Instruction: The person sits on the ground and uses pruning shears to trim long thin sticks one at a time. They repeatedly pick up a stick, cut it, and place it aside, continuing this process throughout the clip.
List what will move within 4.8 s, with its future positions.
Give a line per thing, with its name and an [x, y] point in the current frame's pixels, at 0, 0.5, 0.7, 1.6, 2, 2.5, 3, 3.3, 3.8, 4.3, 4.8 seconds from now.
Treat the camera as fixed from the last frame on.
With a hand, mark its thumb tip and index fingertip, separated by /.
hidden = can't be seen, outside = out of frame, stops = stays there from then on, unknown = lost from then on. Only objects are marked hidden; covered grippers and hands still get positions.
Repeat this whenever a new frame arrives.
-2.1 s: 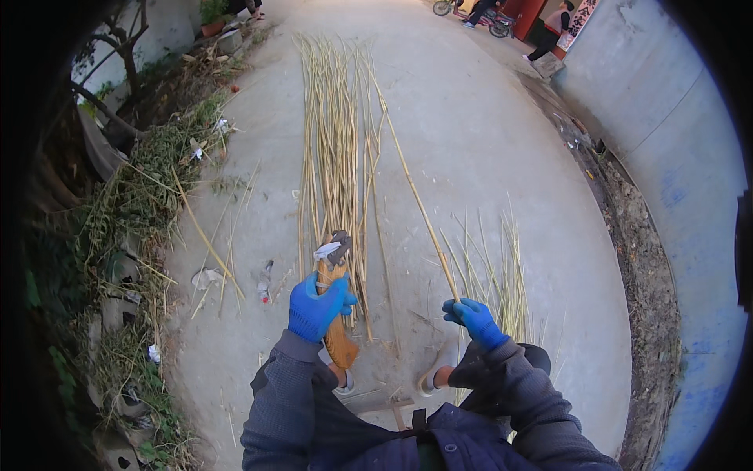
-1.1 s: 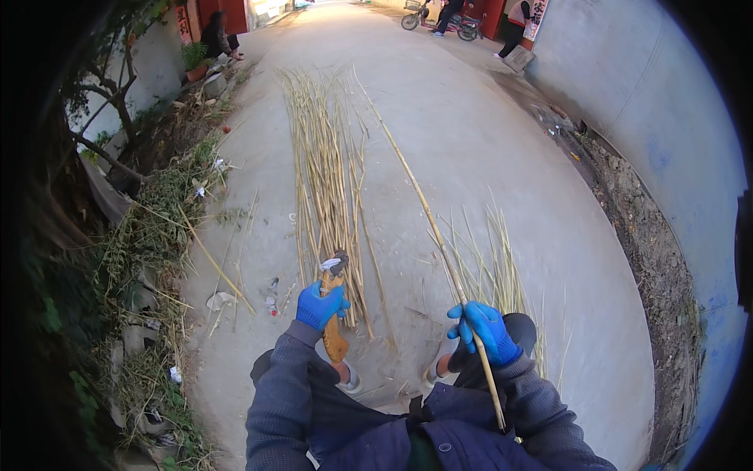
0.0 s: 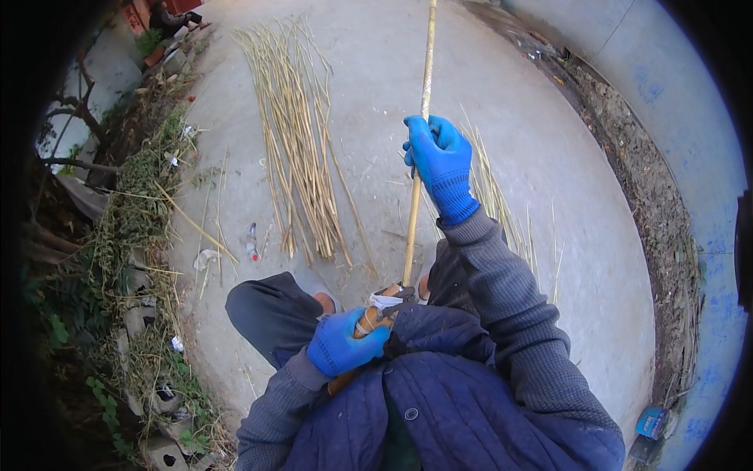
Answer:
wooden-handled cutting tool: [367, 326] [361, 318] [359, 313] [383, 308] [376, 320] [361, 248] [386, 214] [360, 179] [385, 187] [291, 154] [350, 202]
long thin stick: [421, 135] [416, 129] [420, 135] [466, 84] [444, 80] [424, 68] [380, 74] [360, 114] [394, 130] [355, 182] [382, 180]
left hand: [385, 332]/[377, 328] [378, 321]/[374, 318] [377, 318]/[372, 314] [397, 315]/[382, 305] [391, 332]/[375, 323] [382, 249]/[373, 243] [400, 196]/[404, 197] [364, 157]/[370, 161] [392, 162]/[393, 164] [292, 131]/[299, 133] [346, 174]/[352, 175]
right hand: [412, 121]/[410, 128] [399, 136]/[398, 143] [400, 167]/[393, 171] [469, 92]/[432, 105] [450, 81]/[416, 98] [438, 58]/[407, 62] [418, 214]/[411, 208] [439, 267]/[436, 261] [464, 252]/[457, 238] [515, 344]/[507, 333] [442, 266]/[439, 266]

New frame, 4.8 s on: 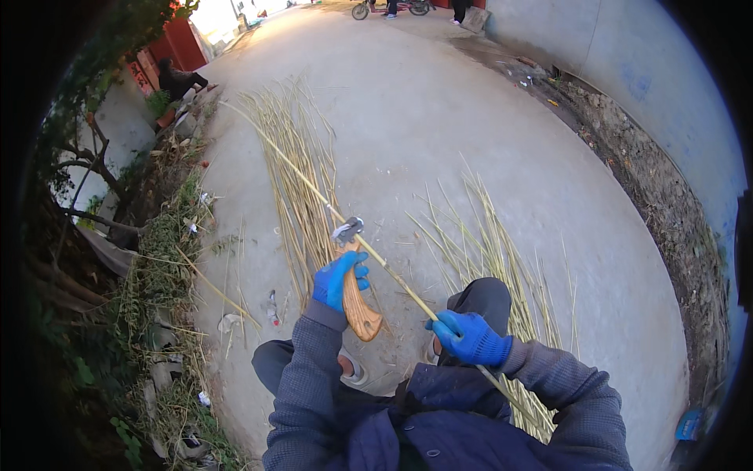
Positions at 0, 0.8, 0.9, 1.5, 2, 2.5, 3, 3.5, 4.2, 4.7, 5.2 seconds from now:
wooden-handled cutting tool: [352, 279] [311, 280] [277, 274] [250, 273] [209, 286] [299, 289] [300, 290] [299, 290] [288, 292] [291, 299] [290, 324]
long thin stick: [376, 258] [399, 302] [421, 316] [472, 316] [498, 306] [542, 313] hidden hidden hidden hidden hidden
long thin stick: [342, 222] [342, 222] [342, 222] [342, 222] [342, 222] [342, 222] [342, 222] [342, 222] [339, 213] [345, 192] [374, 206]
left hand: [344, 254]/[351, 252] [305, 260]/[312, 257] [269, 254]/[274, 251] [245, 252]/[251, 249] [205, 266]/[212, 264] [297, 266]/[307, 267] [297, 268]/[310, 269] [298, 274]/[308, 280] [289, 284]/[299, 286] [286, 280]/[296, 282] [284, 305]/[296, 304]
right hand: [439, 333]/[437, 332] [465, 347]/[464, 341] [507, 359]/[507, 352] [558, 352]/[557, 345] [589, 364]/[589, 359] [584, 389]/[586, 389] [595, 371]/[601, 361] [394, 286]/[405, 282] [380, 301]/[385, 303] [394, 281]/[391, 289] [427, 309]/[429, 313]

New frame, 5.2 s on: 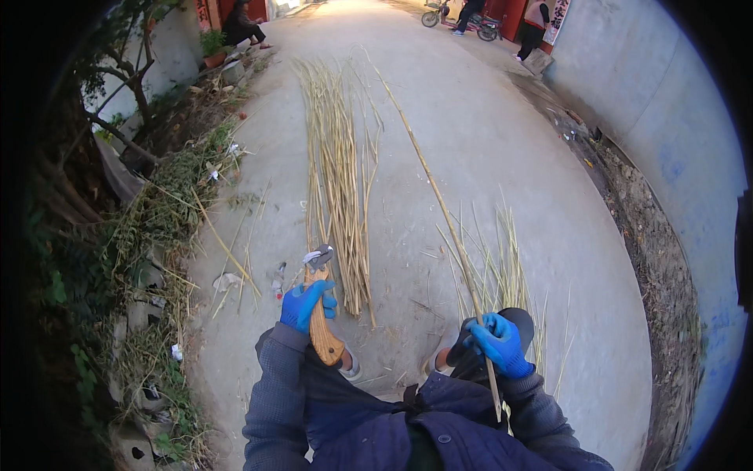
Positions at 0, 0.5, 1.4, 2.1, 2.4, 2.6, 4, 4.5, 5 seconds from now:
wooden-handled cutting tool: [319, 304] [357, 352] [383, 389] [390, 397] [399, 404] [406, 406] [432, 269] [442, 263] [435, 257]
long thin stick: [445, 212] [439, 226] [431, 200] [456, 216] [467, 227] [472, 227] [447, 154] [425, 180] [425, 200]
left hand: [320, 283]/[329, 285] [364, 341]/[372, 338] [398, 397]/[397, 389] [403, 404]/[398, 394] [409, 416]/[403, 404] [413, 417]/[406, 400] [452, 261]/[447, 254] [452, 236]/[449, 237] [446, 235]/[443, 236]
right hand: [473, 323]/[471, 327] [454, 288]/[440, 289] [417, 238]/[413, 241] [438, 271]/[428, 271] [450, 283]/[438, 284] [459, 287]/[442, 283] [480, 275]/[473, 256] [485, 339]/[487, 333] [517, 364]/[522, 342]

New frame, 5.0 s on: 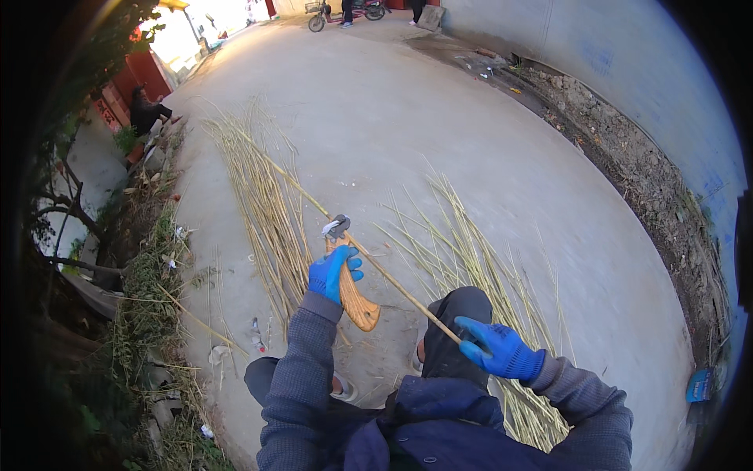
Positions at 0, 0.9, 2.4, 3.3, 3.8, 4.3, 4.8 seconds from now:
wooden-handled cutting tool: [345, 272] [366, 303] [344, 296] [201, 314] [272, 315] [267, 317] [248, 325]
long thin stick: [329, 217] [349, 246] [383, 282] [458, 283] hidden hidden hidden
left hand: [343, 249]/[348, 248] [358, 276]/[364, 274] [337, 270]/[342, 266] [188, 293]/[192, 289] [263, 295]/[270, 289] [256, 297]/[265, 294] [242, 314]/[258, 316]
right hand: [467, 349]/[465, 323] [412, 321]/[410, 304] [457, 350]/[453, 332] [556, 343]/[552, 345] [555, 362]/[554, 364] [503, 302]/[505, 298] [340, 301]/[347, 296]

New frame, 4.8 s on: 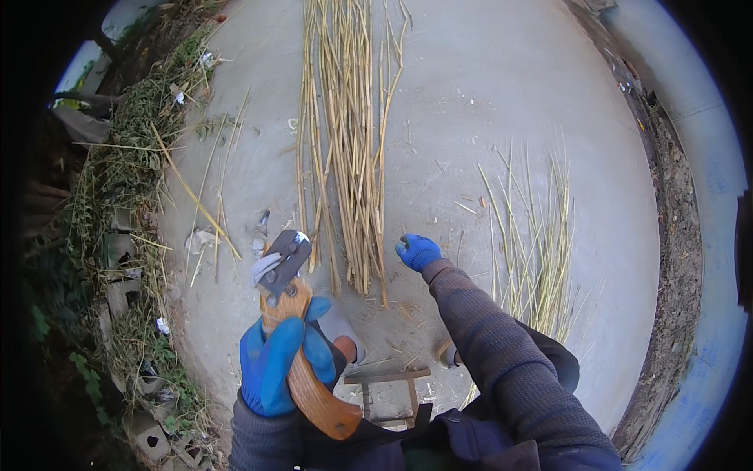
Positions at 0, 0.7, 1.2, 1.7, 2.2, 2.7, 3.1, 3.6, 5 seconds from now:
wooden-handled cutting tool: [294, 336] [267, 323] [281, 328] [309, 317] outside outside outside [398, 465] [433, 440]
long thin stick: [382, 135] [381, 108] [392, 181] outside [580, 360] [571, 323] [572, 334] [552, 450] hidden
left hand: [288, 318]/[310, 305] [265, 306]/[288, 304] [275, 306]/[295, 291] [310, 290]/[324, 279] outside/[409, 466] outside outside [411, 470]/[395, 455] [465, 443]/[456, 421]
right hand: [399, 245]/[406, 239] [397, 227]/[399, 222] [435, 231]/[417, 233] [541, 361]/[509, 363] [572, 289]/[538, 286] [604, 280]/[569, 271] [579, 302]/[548, 296] [508, 375]/[487, 365] [505, 421]/[515, 389]

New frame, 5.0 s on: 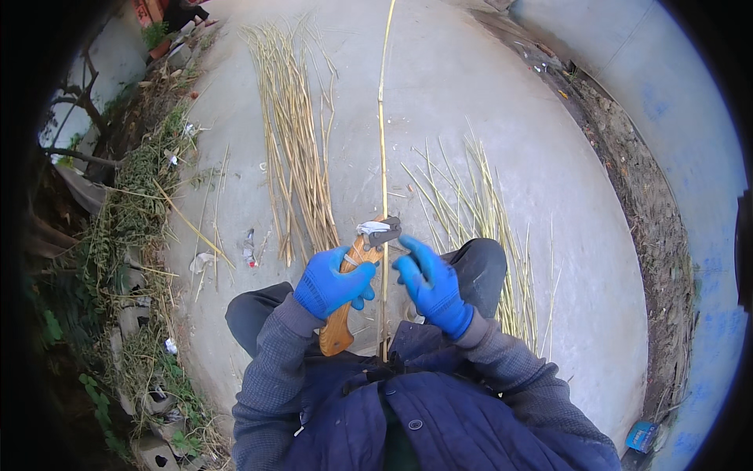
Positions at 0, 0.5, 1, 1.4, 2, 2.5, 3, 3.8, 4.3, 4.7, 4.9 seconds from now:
wooden-handled cutting tool: [352, 278] [363, 270] [345, 240] [286, 194] [340, 252] [303, 224] [327, 226] [163, 212] [218, 209] [267, 221] [262, 226]
long thin stick: [384, 177] [378, 178] [355, 195] [360, 230] [388, 259] [394, 274] [415, 264] [510, 268] hidden hidden hidden
left hand: [372, 270]/[369, 267] [379, 252]/[382, 255] [349, 215]/[354, 215] [284, 162]/[290, 163] [335, 227]/[339, 226] [303, 199]/[308, 200] [322, 198]/[328, 199] [153, 191]/[155, 190] [210, 183]/[213, 178] [258, 195]/[264, 193] [258, 204]/[266, 206]
right hand: [405, 256]/[406, 235] [405, 269]/[386, 268] [414, 298]/[403, 298] [496, 375]/[482, 370] [430, 300]/[426, 302] [514, 382]/[507, 372] [447, 302]/[451, 297] [626, 384]/[625, 383] [620, 445]/[621, 445] [523, 228]/[526, 223] [399, 206]/[402, 199]

